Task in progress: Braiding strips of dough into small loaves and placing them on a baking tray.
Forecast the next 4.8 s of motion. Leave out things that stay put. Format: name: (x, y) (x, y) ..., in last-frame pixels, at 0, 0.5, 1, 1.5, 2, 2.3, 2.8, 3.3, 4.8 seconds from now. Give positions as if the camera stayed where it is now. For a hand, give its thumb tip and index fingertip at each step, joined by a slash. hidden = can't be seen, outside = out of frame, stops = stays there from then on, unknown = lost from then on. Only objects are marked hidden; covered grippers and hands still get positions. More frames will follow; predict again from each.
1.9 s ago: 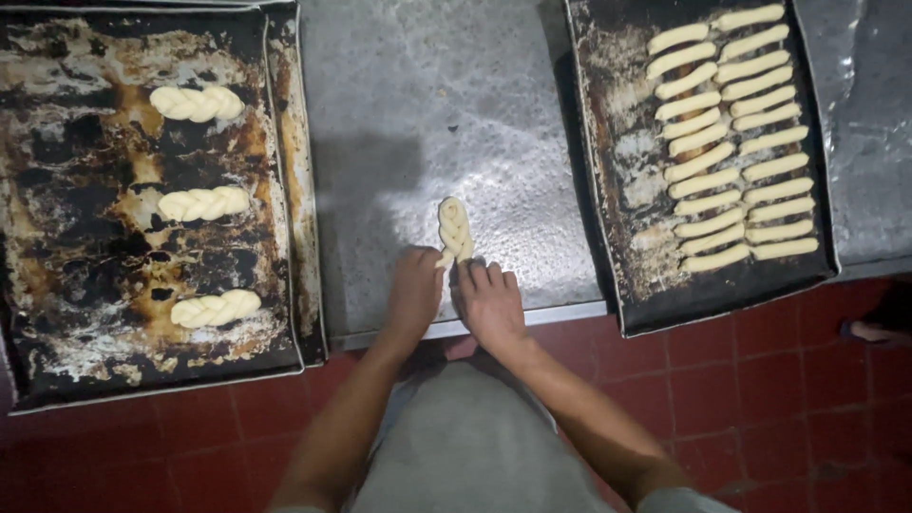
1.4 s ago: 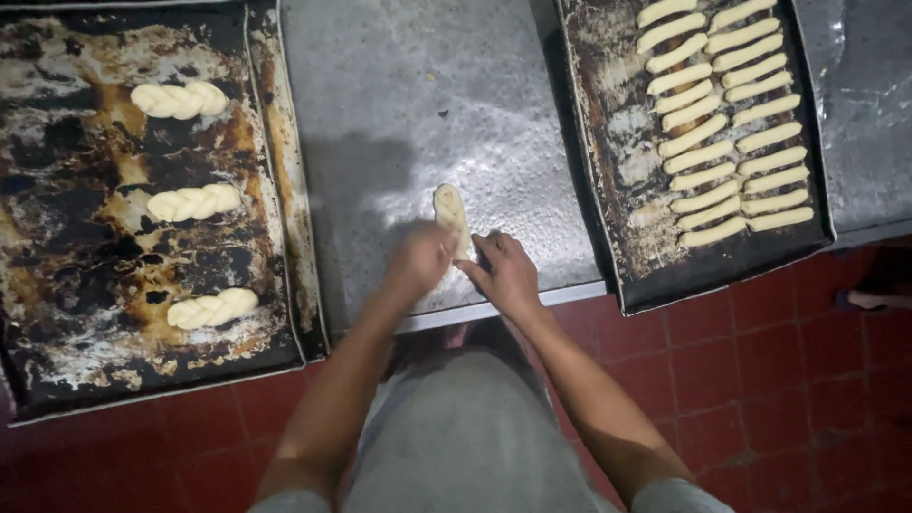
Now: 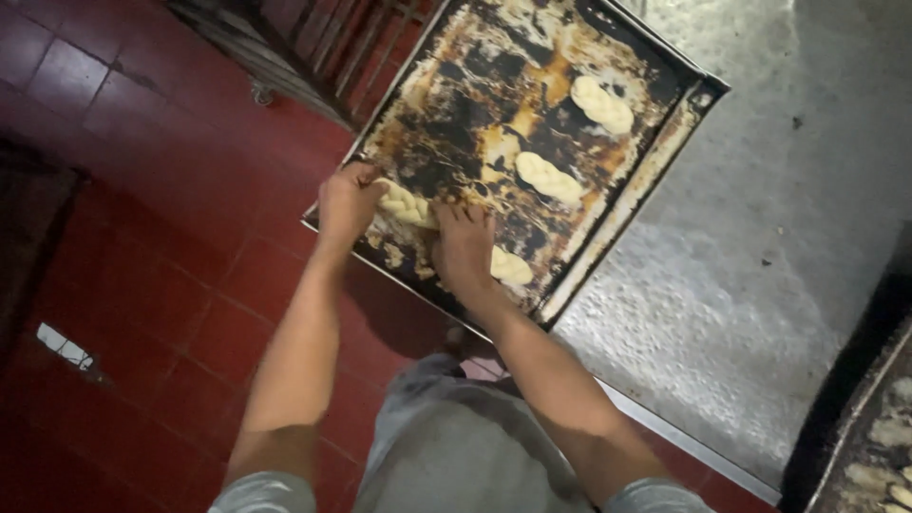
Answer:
dough strip: outside outside outside outside outside (801, 326) (699, 305) hidden hidden
left hand: (386, 187)/(378, 173) (397, 175)/(366, 157) outside/(911, 318) outside outside (763, 331)/(756, 317) (687, 331)/(668, 315) (787, 328)/(775, 315) (709, 296)/(687, 261)
right hand: (437, 236)/(434, 207) (631, 335)/(630, 328) outside outside outside (835, 335)/(829, 325) (679, 360)/(672, 352) (736, 343)/(737, 333) (724, 391)/(730, 388)

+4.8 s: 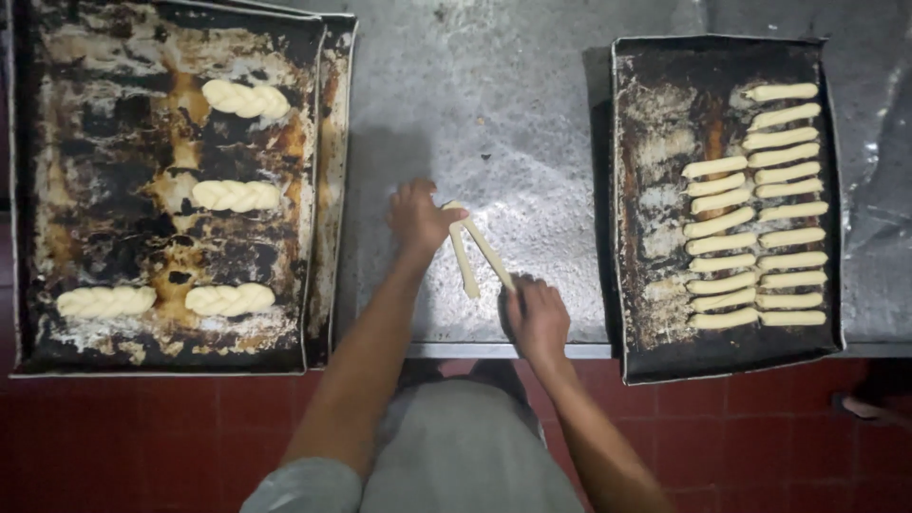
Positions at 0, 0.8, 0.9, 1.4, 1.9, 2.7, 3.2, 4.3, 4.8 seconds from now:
braided dough loaf: hidden (448, 240) (447, 237) (447, 238) (455, 249) (454, 255) (379, 227) (96, 181) (96, 181)
left hand: (464, 213)/(432, 191) (459, 262)/(443, 250) (446, 259)/(436, 242) (428, 269)/(426, 262) (451, 319)/(461, 302) (423, 248)/(411, 227) (323, 223)/(328, 211) (140, 162)/(93, 135) (635, 187)/(634, 174)
right hand: (509, 292)/(514, 286) (444, 297)/(466, 278) (452, 282)/(460, 274) (473, 283)/(475, 273) (473, 304)/(463, 293) (505, 273)/(534, 238) (364, 251)/(383, 226) (385, 263)/(386, 259) (738, 187)/(746, 192)

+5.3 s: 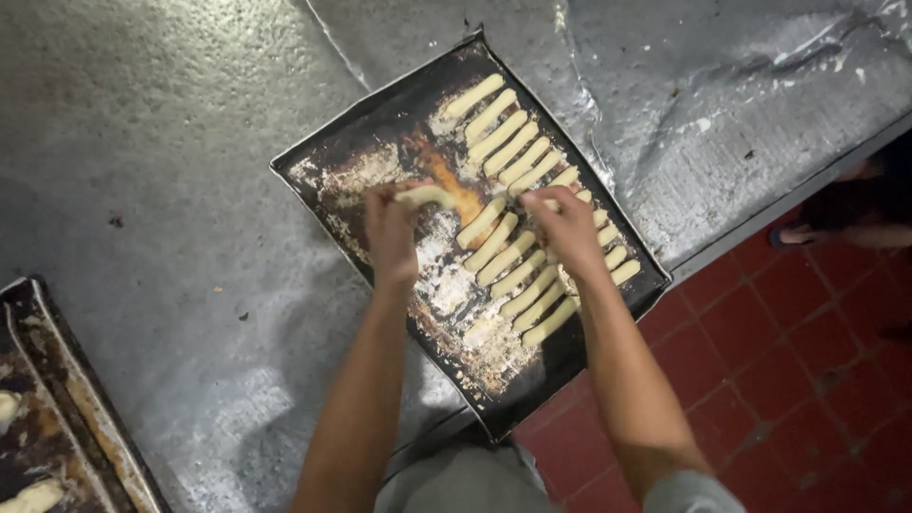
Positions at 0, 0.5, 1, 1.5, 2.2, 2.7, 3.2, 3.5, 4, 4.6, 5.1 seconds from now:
braided dough loaf: hidden hidden hidden hidden hidden hidden (250, 416) (266, 399) (275, 401) (273, 409) (283, 407)
dough strip: (482, 222) (403, 277) (214, 447) hidden hidden hidden hidden hidden hidden hidden hidden
left hand: (413, 203)/(401, 196) (394, 296)/(388, 275) (212, 495)/(207, 480) (256, 364)/(248, 363) (239, 383)/(235, 371) (231, 374)/(225, 364) (271, 429)/(262, 404) (280, 433)/(285, 428) (279, 456)/(277, 444) (296, 442)/(286, 430) (325, 487)/(329, 480)
right hand: (526, 196)/(529, 193) (426, 271)/(418, 237) (236, 411)/(210, 373) (324, 413)/(328, 375) (329, 439)/(339, 420) (354, 401)/(360, 386) (284, 475)/(288, 438) (317, 424)/(303, 400) (316, 423)/(312, 407) (304, 466)/(293, 448) (292, 455)/(312, 434)

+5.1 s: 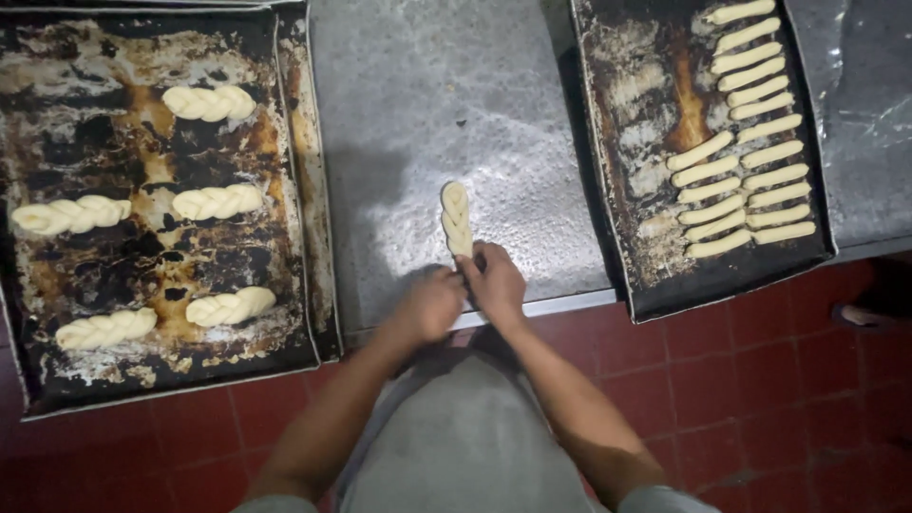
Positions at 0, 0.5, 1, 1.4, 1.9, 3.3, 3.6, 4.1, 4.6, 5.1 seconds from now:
braided dough loaf: (456, 221) (456, 226) (438, 229) (88, 145) outside hidden hidden hidden hidden (66, 95)
dough strip: (700, 151) (700, 151) (700, 151) hidden hidden (725, 140) (737, 118) (522, 205) hidden hidden
dough strip: (705, 171) (705, 171) (705, 171) hidden hidden (742, 198) (830, 204) hidden hidden hidden
dough strip: (762, 107) (762, 107) (762, 107) (762, 107) (762, 107) (762, 107) (762, 107) (761, 110) (480, 204) (452, 224)
left hand: (459, 307)/(460, 305) (419, 213)/(410, 193) (426, 222)/(424, 210) (104, 146)/(96, 122) (15, 99)/(2, 92) (704, 163)/(718, 142) (729, 99)/(704, 115) (536, 194)/(522, 196) (435, 229)/(414, 207) (475, 221)/(493, 195)
right hand: (460, 259)/(474, 253) (487, 243)/(489, 245) (457, 237)/(469, 217) (196, 158)/(193, 129) (99, 130)/(111, 121) (789, 189)/(797, 187) (850, 166)/(841, 169) (794, 93)/(791, 94) (493, 196)/(487, 193) (502, 219)/(492, 201)

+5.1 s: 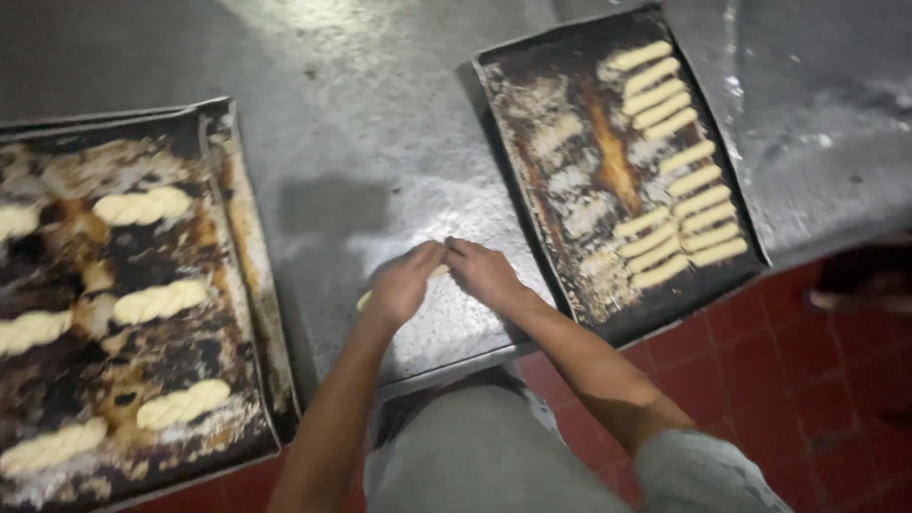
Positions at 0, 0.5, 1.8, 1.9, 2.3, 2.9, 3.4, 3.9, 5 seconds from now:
braided dough loaf: hidden hidden hidden hidden hidden (407, 268) (411, 268) (414, 268) (409, 292)
dough strip: (406, 282) (383, 281) hidden hidden hidden hidden hidden hidden hidden
left hand: (428, 276)/(443, 249) (372, 322)/(359, 309) (411, 252)/(399, 248) (417, 248)/(402, 234) (400, 222)/(393, 228) (405, 273)/(406, 270) (383, 288)/(371, 271) (397, 312)/(391, 297) (380, 292)/(365, 275)
right hand: (452, 272)/(441, 257) (409, 251)/(389, 233) (464, 310)/(472, 310) (458, 308)/(473, 292) (485, 303)/(497, 282) (423, 329)/(431, 305) (443, 305)/(442, 285) (419, 332)/(421, 312) (465, 301)/(493, 256)

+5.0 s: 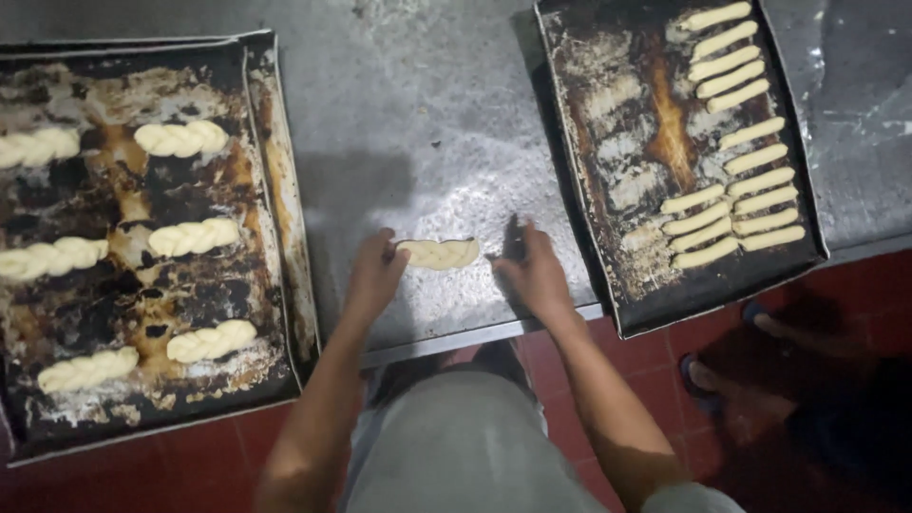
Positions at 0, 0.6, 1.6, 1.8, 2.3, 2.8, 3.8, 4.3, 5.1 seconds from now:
braided dough loaf: (437, 252) (435, 255) (633, 53) (636, 29) (637, 41) stops
dough strip: (693, 198) (693, 198) (693, 198) (693, 198) (696, 194) (674, 194) hidden hidden hidden
dough strip: (697, 219) (697, 219) (697, 219) (697, 219) (698, 214) (845, 250) hidden hidden hidden
left hand: (408, 249)/(393, 231) (394, 271)/(383, 260) (619, 46)/(606, 43) (614, 25)/(604, 24) (719, 188)/(712, 179) (702, 199)/(675, 200) (408, 281)/(405, 269) (448, 206)/(431, 189) (449, 219)/(425, 197)
right hand: (494, 266)/(527, 222) (561, 240)/(593, 220) (649, 74)/(666, 45) (654, 56)/(666, 17) (706, 216)/(713, 212) (807, 228)/(807, 226) (420, 311)/(415, 273) (506, 271)/(514, 253) (493, 244)/(497, 237)

